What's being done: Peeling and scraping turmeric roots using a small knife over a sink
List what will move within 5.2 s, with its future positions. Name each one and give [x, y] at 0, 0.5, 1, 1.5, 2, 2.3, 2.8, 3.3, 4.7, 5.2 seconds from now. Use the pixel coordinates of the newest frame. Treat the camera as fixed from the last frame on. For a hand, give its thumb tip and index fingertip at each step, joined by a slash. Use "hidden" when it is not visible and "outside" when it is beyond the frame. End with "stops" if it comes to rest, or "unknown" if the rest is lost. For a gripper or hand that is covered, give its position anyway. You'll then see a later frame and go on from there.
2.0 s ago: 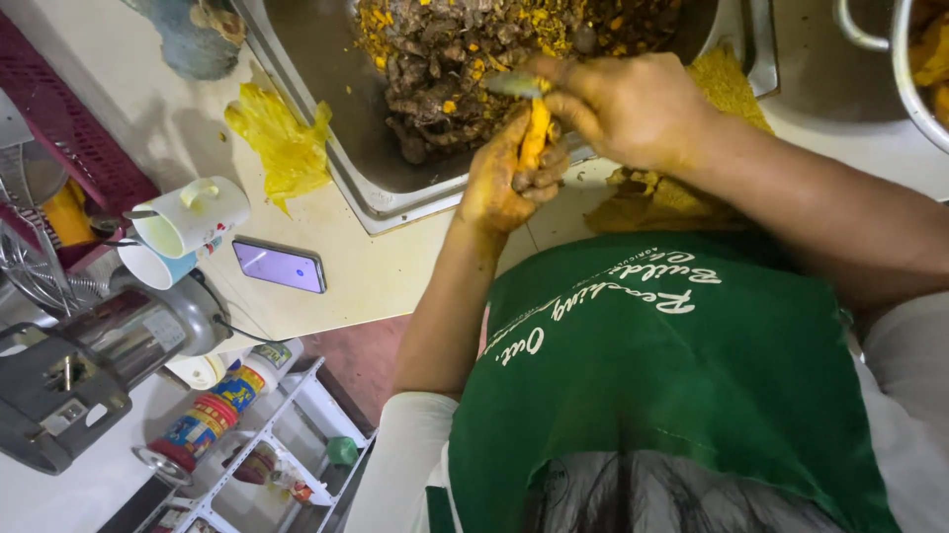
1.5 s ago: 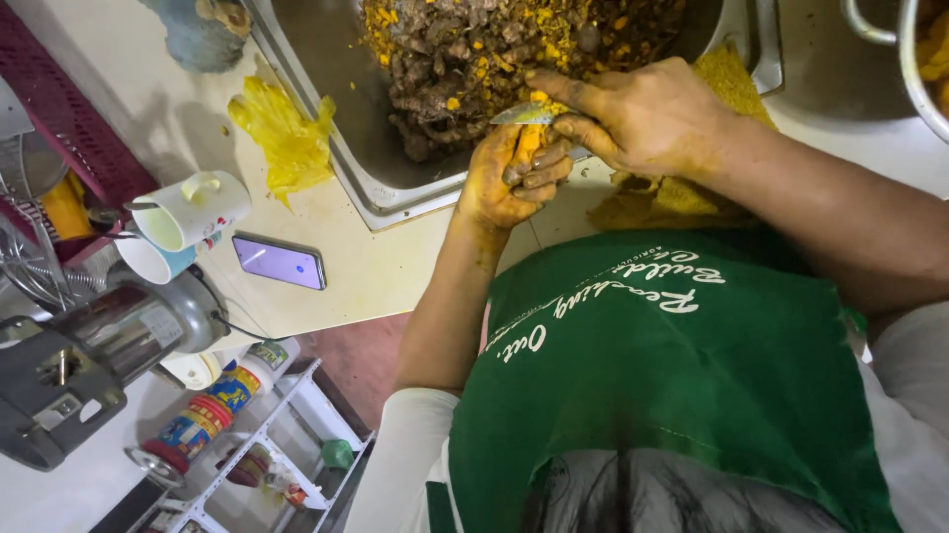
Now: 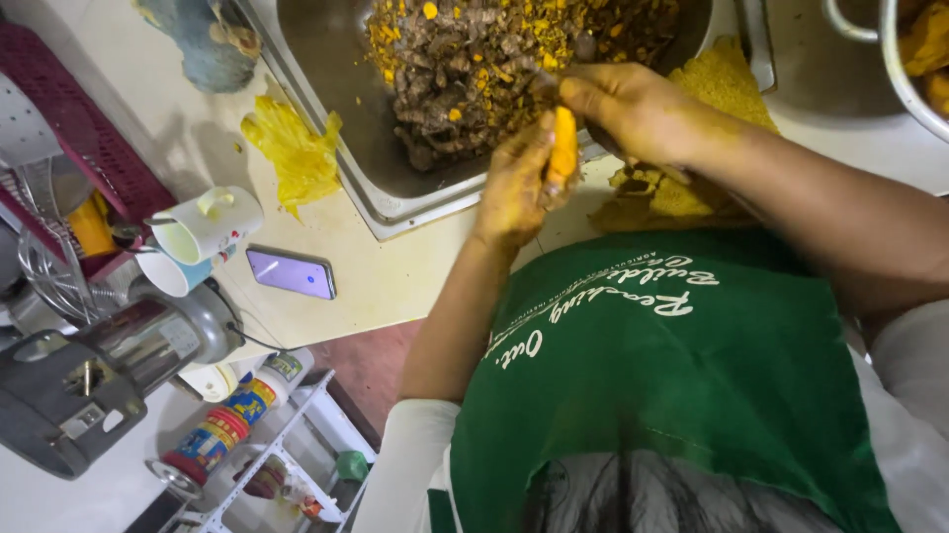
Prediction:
small knife: [546, 80] [548, 77] [543, 127] [535, 123] [601, 78] [545, 116] [603, 47] [588, 83] [531, 76] [533, 78]
orange turmeric root: [562, 145] [570, 146] [542, 125] [542, 141] [572, 142] [520, 130] [533, 120] [514, 106] [530, 123] [532, 117]
left hand: [542, 121]/[565, 134] [555, 127]/[570, 133] [531, 120]/[534, 105] [533, 118]/[545, 124] [554, 129]/[581, 133] [508, 113]/[516, 104] [519, 112]/[561, 96] [520, 116]/[523, 70] [483, 109]/[527, 74] [494, 126]/[528, 83]
right hand: [563, 96]/[548, 93] [567, 93]/[558, 84] [572, 148]/[552, 72] [564, 132]/[555, 58] [584, 36]/[567, 80] [567, 123]/[562, 47] [603, 39]/[588, 50] [548, 135]/[555, 102] [554, 99]/[575, 89] [529, 135]/[569, 98]

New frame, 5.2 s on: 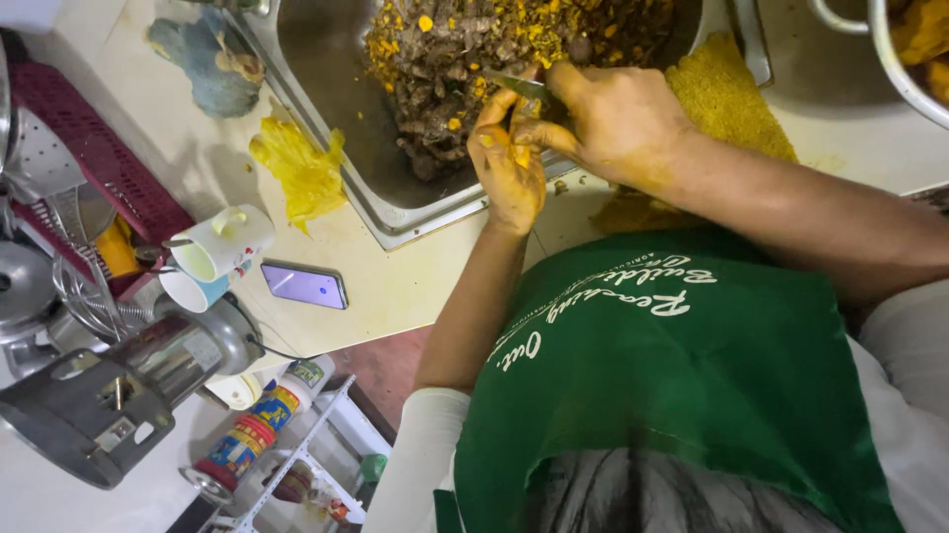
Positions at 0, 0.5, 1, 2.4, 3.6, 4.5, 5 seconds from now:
small knife: [522, 86] [519, 74] [521, 95] [513, 124] [515, 114] [525, 55] [534, 77]
orange turmeric root: [523, 124] [515, 119] [515, 114] [522, 96] [521, 85] [513, 92] [513, 100]
left hand: [486, 135]/[518, 90] [465, 139]/[519, 72] [472, 133]/[525, 65] [433, 103]/[522, 47] [421, 100]/[518, 31] [432, 103]/[500, 26] [460, 107]/[479, 11]
right hand: [521, 141]/[560, 103] [511, 148]/[553, 84] [516, 150]/[554, 99] [518, 144]/[546, 125] [522, 134]/[554, 105] [522, 133]/[568, 93] [532, 136]/[572, 105]

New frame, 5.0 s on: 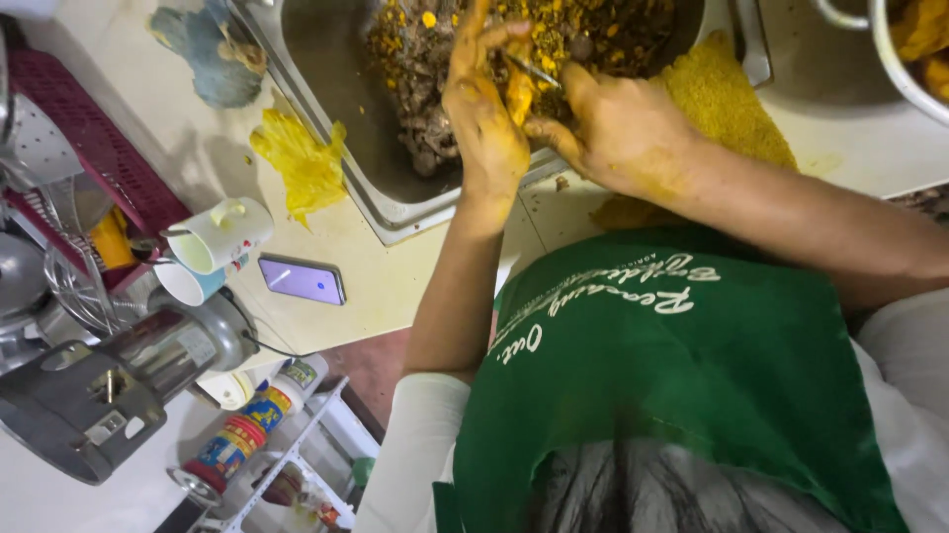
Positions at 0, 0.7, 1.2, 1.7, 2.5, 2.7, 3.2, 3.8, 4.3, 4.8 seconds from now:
small knife: [537, 73] [541, 78] [555, 131] [517, 135] [534, 85] [538, 72] [535, 72] [531, 73] [514, 81] [509, 80]
orange turmeric root: [517, 92] [531, 88] [532, 89] [512, 96] [527, 113] [515, 116] [531, 117] [519, 120] [516, 118] [506, 116]
left hand: [465, 97]/[484, 4] [503, 103]/[454, 0] [501, 110]/[448, 3] [400, 86]/[478, 12] [526, 92]/[537, 59] [503, 90]/[531, 81] [517, 115]/[543, 91] [502, 121]/[515, 112] [497, 128]/[522, 110] [519, 132]/[512, 93]
right hand: [534, 131]/[574, 100] [568, 138]/[598, 101] [598, 145]/[591, 127] [547, 171]/[572, 150] [568, 38]/[582, 11] [557, 102]/[546, 35] [602, 74]/[602, 33] [566, 118]/[539, 47] [552, 121]/[536, 73] [537, 120]/[503, 44]

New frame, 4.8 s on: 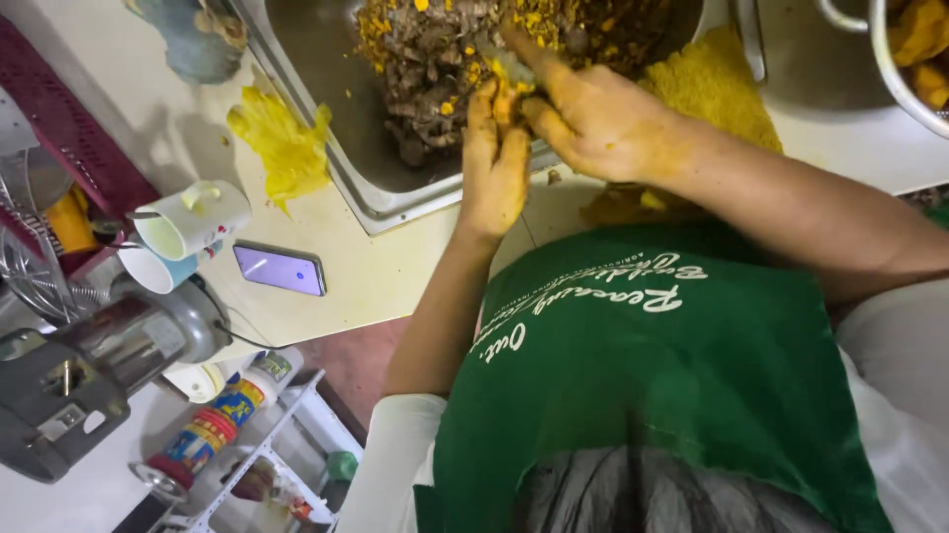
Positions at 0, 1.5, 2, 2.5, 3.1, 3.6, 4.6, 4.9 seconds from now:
small knife: [512, 65] [520, 107] [549, 76] [568, 63] [588, 48] [523, 105] stops
orange turmeric root: [504, 104] [526, 123] [533, 114] [527, 82] [563, 99] [531, 129] [532, 113] [531, 125]
left hand: [517, 121]/[511, 80] [539, 132]/[542, 111] [543, 126]/[521, 88] [544, 109]/[517, 72] [566, 125]/[528, 81] [545, 139]/[528, 112] [552, 147]/[542, 108] [564, 144]/[552, 117]
right hand: [538, 108]/[507, 27] [545, 126]/[574, 116] [566, 69]/[591, 92] [578, 26]/[621, 69] [592, 54]/[606, 56] [549, 120]/[581, 115] [575, 48]/[591, 56] [553, 117]/[590, 107]

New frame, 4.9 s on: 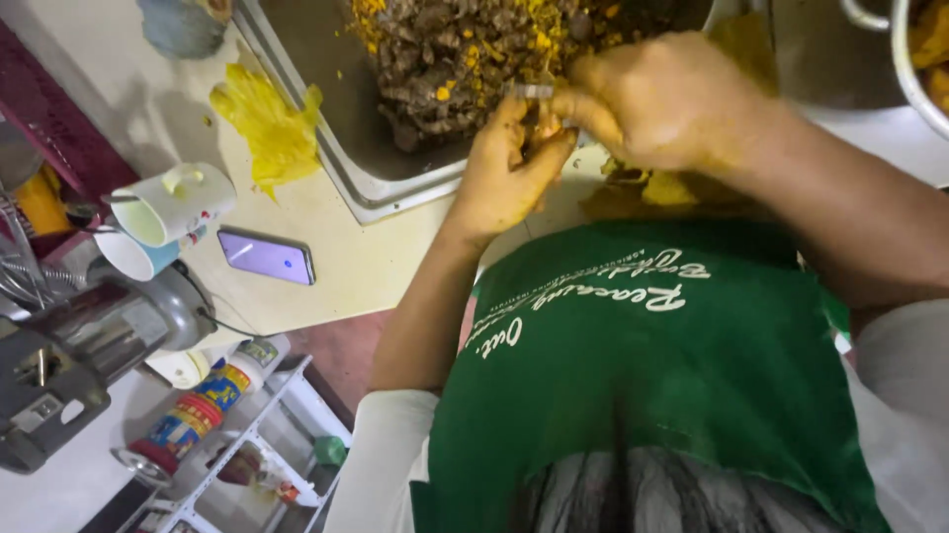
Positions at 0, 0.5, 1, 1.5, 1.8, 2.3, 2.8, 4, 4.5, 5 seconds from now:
small knife: [534, 92] [542, 128] [540, 117] [546, 111] [550, 107] [540, 81] [546, 99] [551, 85] [582, 12] [529, 98]
orange turmeric root: [535, 116] [548, 103] [544, 94] [574, 127] [546, 96] [557, 118] [528, 89] [542, 79] [567, 123] [527, 116]
left hand: [569, 137]/[558, 108] [568, 154]/[568, 84] [559, 144]/[555, 100] [592, 160]/[580, 119] [554, 117]/[554, 89] [568, 142]/[580, 124] [548, 117]/[540, 70] [558, 105]/[545, 55] [568, 138]/[581, 94] [507, 95]/[549, 59]
right hand: [559, 109]/[597, 99] [567, 136]/[600, 114] [571, 129]/[608, 114] [588, 28]/[607, 39] [577, 116]/[614, 107] [555, 72]/[549, 52] [572, 113]/[612, 103] [579, 101]/[613, 102] [599, 26]/[626, 61] [548, 114]/[584, 98]

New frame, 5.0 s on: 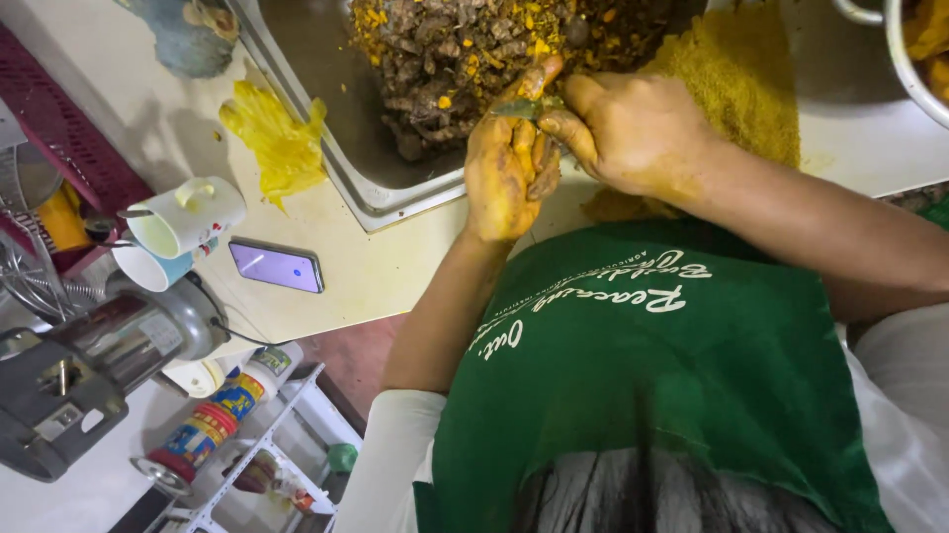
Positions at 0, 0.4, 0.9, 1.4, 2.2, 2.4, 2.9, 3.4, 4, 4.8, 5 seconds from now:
small knife: [526, 108] [530, 101] [534, 92] [606, 58] [598, 45] [596, 41] [542, 102] [540, 109] [583, 38] [550, 105] [549, 103]
orange turmeric root: [525, 126] [565, 144] [532, 112] [546, 114] [571, 149] [540, 130] [527, 111] [529, 122] [545, 116] [527, 123] [529, 120]
left hand: [505, 107]/[545, 70] [540, 139]/[565, 160] [515, 97]/[517, 112] [521, 117]/[542, 107] [546, 126]/[569, 162] [527, 107]/[565, 147] [505, 87]/[535, 121] [515, 110]/[533, 103] [529, 120]/[549, 100] [509, 85]/[533, 103] [508, 86]/[536, 97]
right hand: [545, 123]/[581, 107] [593, 26]/[615, 42] [558, 108]/[590, 111] [607, 10]/[598, 97] [569, 61]/[575, 118] [608, 11]/[603, 104] [567, 115]/[600, 110] [563, 122]/[594, 113] [587, 43]/[632, 100] [574, 119]/[610, 114] [572, 115]/[608, 111]

